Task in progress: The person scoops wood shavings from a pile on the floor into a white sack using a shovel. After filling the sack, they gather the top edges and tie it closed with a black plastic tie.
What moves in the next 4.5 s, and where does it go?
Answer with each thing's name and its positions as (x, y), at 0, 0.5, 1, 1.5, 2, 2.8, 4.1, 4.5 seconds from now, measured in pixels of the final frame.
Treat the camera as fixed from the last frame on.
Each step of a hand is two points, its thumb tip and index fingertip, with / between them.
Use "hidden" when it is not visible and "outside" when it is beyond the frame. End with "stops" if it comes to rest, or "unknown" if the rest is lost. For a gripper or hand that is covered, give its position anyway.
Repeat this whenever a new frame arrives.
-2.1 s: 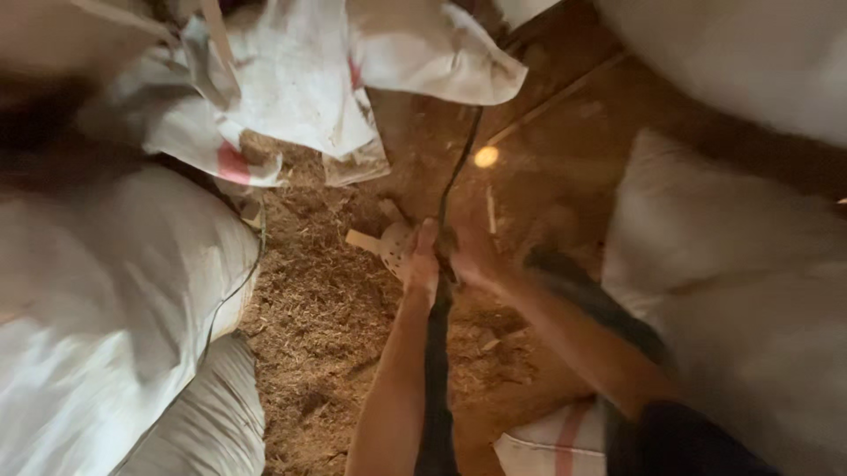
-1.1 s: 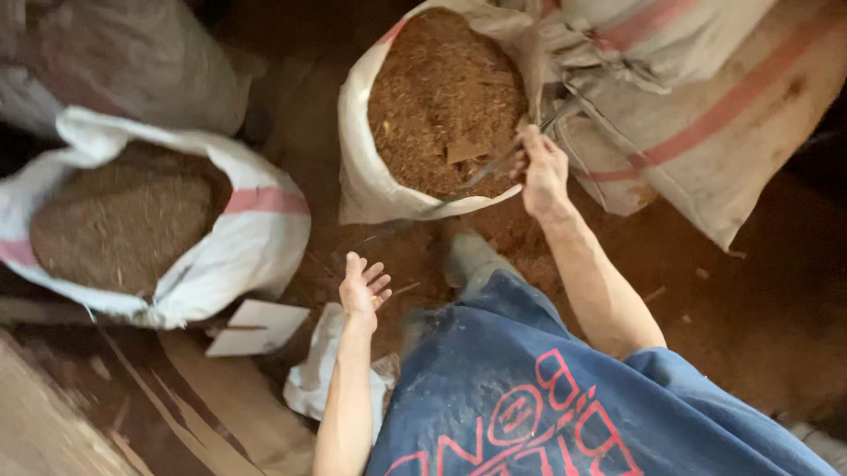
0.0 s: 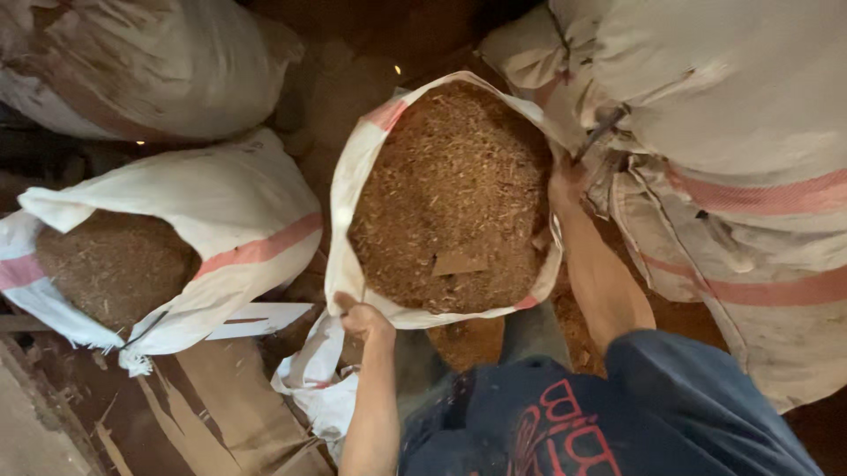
white sack with red stripe: (447, 201) (409, 224) (391, 285) (417, 318) (439, 310) (426, 290) (309, 327) (305, 313)
black plastic tie: (596, 136) (573, 219) (549, 311) hidden hidden (594, 319) hidden (280, 144)
left hand: (334, 295)/(351, 303) (276, 305)/(298, 295) (289, 317)/(280, 317) (299, 357)/(294, 349) (337, 338)/(319, 315) (301, 270)/(316, 266) (259, 448)/(276, 428) (283, 421)/(299, 402)
right hand: (565, 148)/(575, 148) (552, 222)/(545, 230) (522, 320)/(509, 318) (514, 364)/(510, 372) (544, 315)/(554, 308) (576, 304)/(557, 281) (354, 146)/(349, 162) (316, 192)/(321, 198)

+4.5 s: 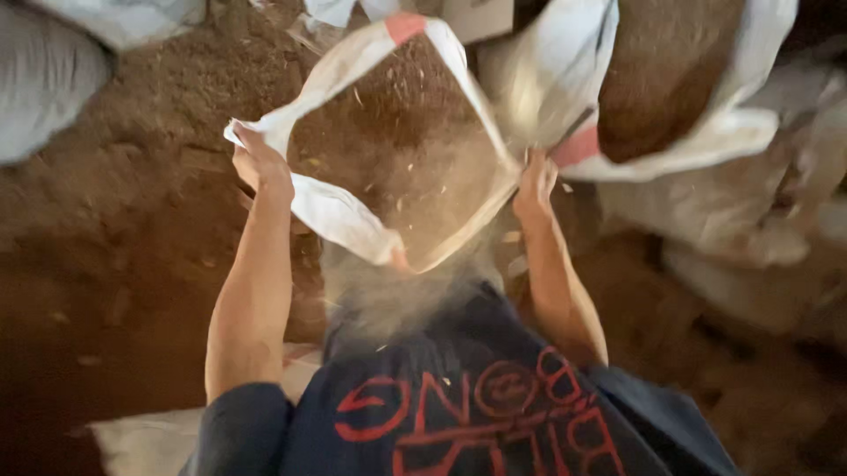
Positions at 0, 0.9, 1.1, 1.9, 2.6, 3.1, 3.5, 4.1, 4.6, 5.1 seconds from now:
white sack with red stripe: (394, 145) (413, 189) (414, 184) (401, 177) (414, 192) (406, 173) (390, 135) (388, 131) (383, 138) (385, 148)
black plastic tie: (569, 135) hidden hidden hidden (624, 150) (591, 144) outside (563, 75) (469, 67) (433, 73)
left hand: (253, 129)/(268, 139) (283, 185)/(307, 194) (272, 203)/(287, 209) (248, 196)/(256, 202) (257, 214)/(266, 202) (269, 214)/(286, 218) (202, 208)/(221, 204) (317, 205)/(287, 218) (345, 240)/(307, 240) (325, 240)/(292, 238)
right hand: (525, 159)/(518, 162) (544, 202)/(537, 204) (561, 205)/(554, 211) (550, 129)/(546, 141) (575, 122)/(560, 126) (533, 146)/(522, 152) (571, 53)/(561, 66) (541, 77)/(540, 86) (476, 98)/(489, 93) outside/(438, 30)

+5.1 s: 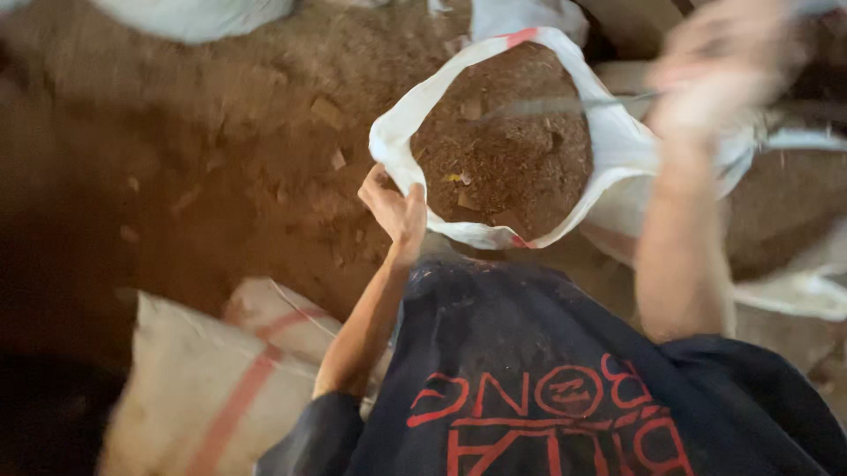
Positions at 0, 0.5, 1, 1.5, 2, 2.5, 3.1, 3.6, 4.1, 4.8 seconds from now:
white sack with red stripe: (496, 139) (479, 158) stops
black plastic tie: (596, 103) (556, 144) (525, 136) stops
shovel with white blade and wooden handle: (683, 74) (683, 74) (683, 74) (780, 60) (639, 129) (327, 331) (373, 281) (377, 268) (363, 266) (322, 221)
left hand: (412, 188)/(383, 170) (511, 198)/(497, 159) (521, 183)/(502, 168) (597, 192)/(592, 185) (571, 193)/(568, 181) (473, 265)/(476, 258) (480, 288)/(471, 286) (470, 276)/(466, 274) (460, 275)/(454, 275) (410, 260)/(409, 261)
right hand: (698, 42)/(655, 75) (540, 146)/(521, 163) (762, 127)/(768, 118) (769, 115)/(775, 120) (768, 191)/(777, 182) (533, 311)/(534, 281) (488, 303)/(477, 284) (494, 290)/(486, 270) (470, 280)/(460, 266) (414, 235)/(417, 225)

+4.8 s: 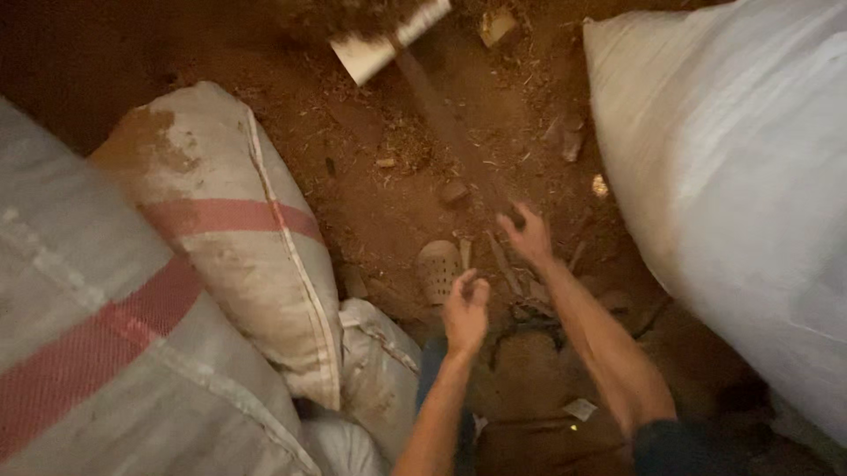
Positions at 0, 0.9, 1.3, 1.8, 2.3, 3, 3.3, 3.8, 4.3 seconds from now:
white sack with red stripe: (735, 185) (735, 185) (735, 185) (735, 185) (735, 185) (735, 185) outside outside outside
shovel with white blade and wooden handle: (413, 73) (464, 43) (469, 101) (663, 317) outside outside outside outside outside
left hand: (483, 284)/(473, 272) (425, 280)/(418, 276) (425, 304)/(417, 294) (510, 474)/(499, 426) outside outside outside outside outside
right hand: (500, 221)/(514, 204) (488, 96)/(502, 113) (502, 162)/(518, 172) outside/(698, 424) outside outside outside outside outside

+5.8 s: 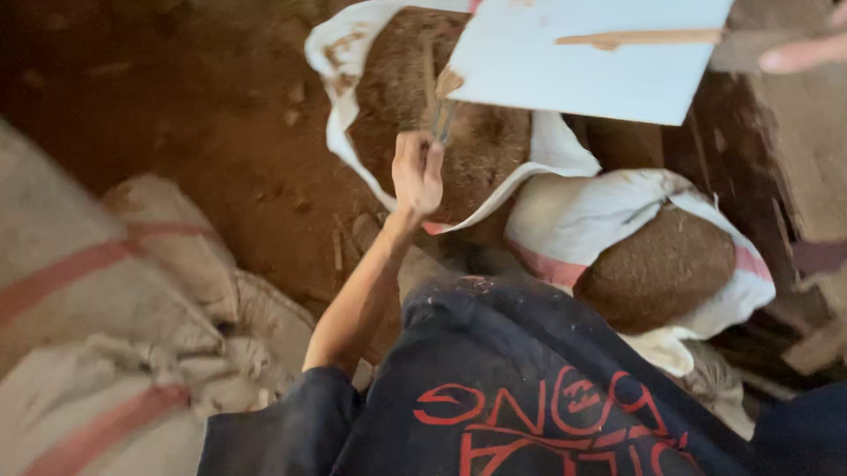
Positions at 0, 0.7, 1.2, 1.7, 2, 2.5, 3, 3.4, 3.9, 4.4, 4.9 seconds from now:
black plastic tie: (442, 122) (255, 37) (564, 119) (687, 216) (761, 271) stops
shovel with white blade and wooden handle: (708, 46) (571, 138) (611, 118) (542, 153) (499, 146) (289, 159) (267, 228) (269, 214) (255, 187) (256, 184) (275, 190)
left hand: (436, 145)/(435, 146) (302, 60)/(302, 62) (537, 185)/(543, 177) (620, 344)/(644, 336) (558, 299)/(572, 276) (409, 227)/(408, 210) (342, 276)/(336, 271) (333, 267)/(330, 271) (318, 239)/(313, 244) (307, 238)/(318, 243) (287, 220)/(299, 223)
right hand: (727, 166)/(766, 161) (596, 160)/(605, 179) (621, 148)/(630, 165) (550, 179)/(568, 190) (512, 181)/(518, 184) (359, 212)/(364, 178) (334, 298)/(337, 282) (334, 283)/(337, 272) (325, 250)/(327, 239) (305, 229)/(316, 223) (296, 212)/(309, 210)

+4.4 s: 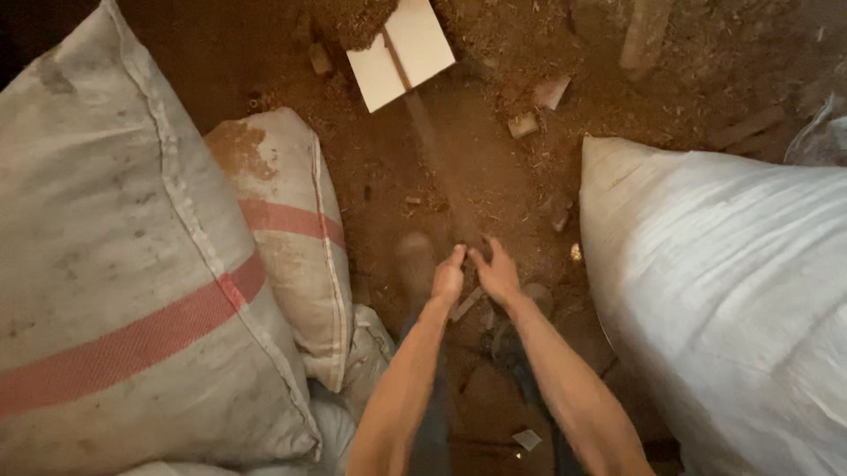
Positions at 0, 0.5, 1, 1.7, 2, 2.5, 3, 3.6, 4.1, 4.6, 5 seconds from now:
white sack with red stripe: (728, 284) (728, 284) (728, 284) (728, 284) (728, 284) (728, 284) (728, 284) outside outside outside outside
shovel with white blade and wooden handle: (416, 106) (432, 111) (432, 100) (451, 155) (493, 136) outside outside outside outside outside outside
left hand: (460, 245)/(464, 246) (459, 234)/(469, 235) (445, 227)/(453, 235) (423, 253)/(430, 248) (424, 268)/(425, 256) (560, 469)/(557, 429) outside outside outside outside outside
right hand: (472, 247)/(486, 230) (453, 178)/(468, 173) (433, 110)/(454, 119) (452, 168)/(471, 189) (490, 164)/(538, 162) outside outside outside unknown

